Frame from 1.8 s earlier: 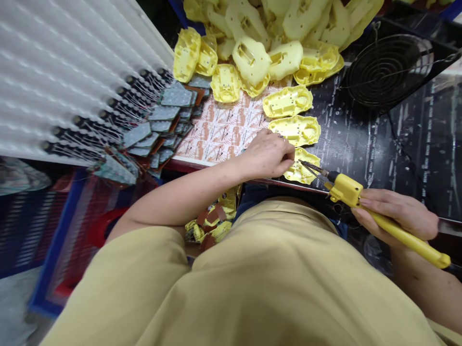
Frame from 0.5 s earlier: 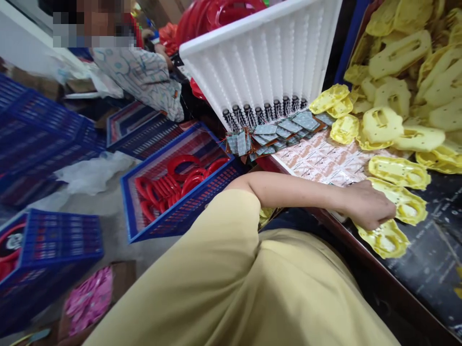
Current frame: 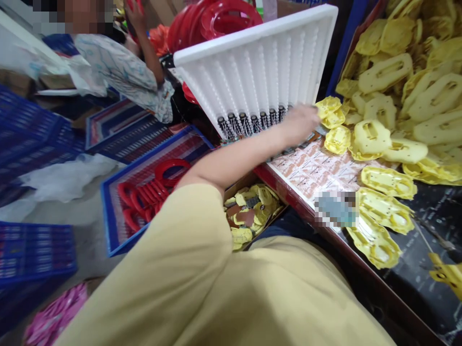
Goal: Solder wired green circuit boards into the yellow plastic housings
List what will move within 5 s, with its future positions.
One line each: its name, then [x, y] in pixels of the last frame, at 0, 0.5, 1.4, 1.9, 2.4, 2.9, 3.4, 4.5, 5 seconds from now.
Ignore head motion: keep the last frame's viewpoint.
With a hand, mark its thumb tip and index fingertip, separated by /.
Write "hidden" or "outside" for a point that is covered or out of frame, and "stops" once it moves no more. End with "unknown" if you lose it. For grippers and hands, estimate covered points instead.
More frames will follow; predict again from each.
yellow soldering gun: hidden hidden outside outside outside outside [456, 299] outside outside
yellow plastic housing: [385, 210] [385, 210] [385, 210] [385, 210] [385, 210] [385, 210] [385, 210] [385, 210] [397, 231]
wired green circuit board: hidden [317, 117] [432, 246] [340, 188] hidden hidden hidden hidden hidden

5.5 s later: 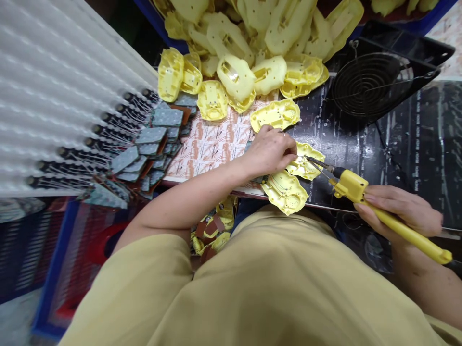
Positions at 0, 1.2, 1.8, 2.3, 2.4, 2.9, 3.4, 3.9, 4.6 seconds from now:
yellow soldering gun: [366, 201] [383, 193] [330, 162] [336, 162] [334, 163] [330, 168] [329, 135] [327, 159] [329, 152]
yellow plastic housing: [303, 161] [291, 161] stops
wired green circuit board: hidden hidden hidden [171, 115] [171, 115] [170, 111] [272, 141] [295, 157] [268, 150]
left hand: [291, 155]/[291, 160] [288, 152]/[292, 157] [278, 126]/[284, 126] [138, 115]/[156, 117] [138, 115]/[155, 117] [141, 105]/[147, 107] [245, 137]/[238, 145] [282, 152]/[292, 156] [257, 87]/[265, 105]
right hand: [345, 199]/[361, 205] [367, 193]/[375, 189] [311, 168]/[308, 156] [320, 166]/[315, 147] [320, 166]/[314, 147] [317, 168]/[305, 152] [295, 165]/[294, 152] [302, 163]/[296, 164] [293, 171]/[299, 156]

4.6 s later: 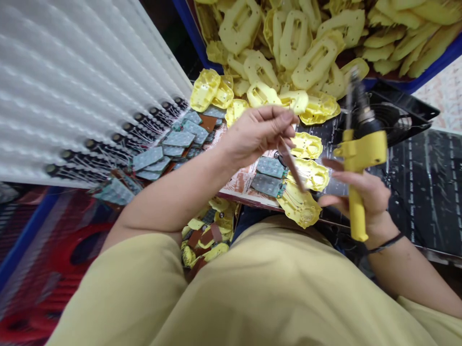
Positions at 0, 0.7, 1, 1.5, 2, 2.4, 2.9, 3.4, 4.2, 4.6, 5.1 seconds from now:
yellow soldering gun: [354, 173] [373, 165] [397, 189] [366, 182] [364, 179] [369, 179] [377, 179] [371, 182] [361, 188] [358, 190] [357, 189]
left hand: [298, 115]/[298, 129] [298, 146]/[302, 148] [297, 147]/[300, 149] [299, 145]/[301, 147] [300, 145]/[301, 147] [299, 146]/[302, 148] [298, 146]/[301, 148] stops
right hand: [316, 186]/[329, 174] [343, 170]/[344, 161] [377, 190]/[406, 164] [349, 181]/[359, 173] [348, 181]/[358, 177] [352, 181]/[362, 179] [359, 181]/[369, 178] [353, 183]/[369, 162] [346, 188]/[354, 181] [345, 189]/[357, 192] [341, 190]/[352, 192]

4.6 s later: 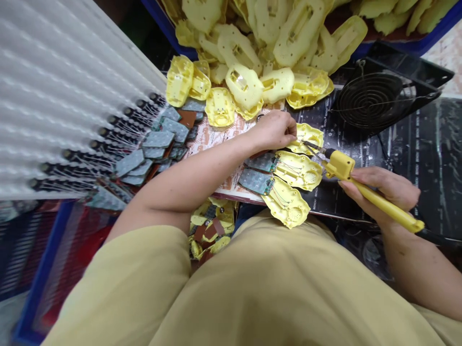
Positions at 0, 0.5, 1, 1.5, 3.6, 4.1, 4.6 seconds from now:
yellow soldering gun: [353, 180] [351, 179] [359, 177] [366, 178] hidden hidden [356, 182]
left hand: [290, 138]/[293, 138] [290, 138]/[293, 138] [290, 138]/[293, 139] [286, 136]/[294, 121] [204, 205]/[193, 198] [212, 196]/[207, 194] [218, 220]/[217, 217]
right hand: [339, 179]/[351, 182] [335, 181]/[346, 182] [342, 179]/[354, 182] [341, 187]/[350, 165] unknown

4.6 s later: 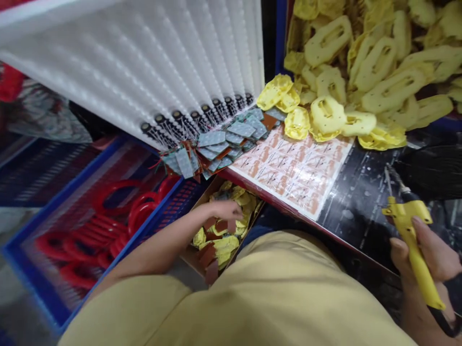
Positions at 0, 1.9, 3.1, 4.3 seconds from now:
yellow soldering gun: [409, 235] hidden [416, 242] [397, 236]
yellow plastic housing: [297, 123] [330, 160] [307, 155] [335, 152]
yellow plastic housing: [328, 113] [339, 169] [371, 228] [357, 223]
yellow plastic housing: [324, 133] [342, 166] [353, 185] [355, 188]
left hand: [244, 217]/[243, 214] [352, 147]/[353, 144] [342, 196]/[337, 184] [325, 158]/[333, 155]

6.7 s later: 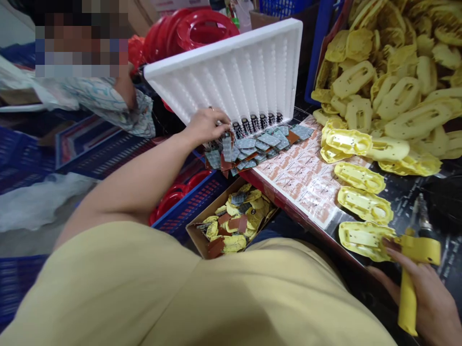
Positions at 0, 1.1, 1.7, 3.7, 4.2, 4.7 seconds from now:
yellow soldering gun: [411, 267] [443, 264] [414, 260] hidden [454, 323] hidden
yellow plastic housing: [368, 240] [361, 229] stops
wired green circuit board: [227, 148] [380, 224] [369, 225] [310, 187] [306, 185] [280, 189]
left hand: [229, 126]/[229, 128] [355, 216]/[353, 205] [393, 201]/[370, 202] [332, 162]/[319, 167] [321, 159]/[318, 160] [304, 179]/[300, 179]
right hand: [378, 262]/[389, 236] [399, 245]/[408, 237] [378, 249]/[379, 241] unknown

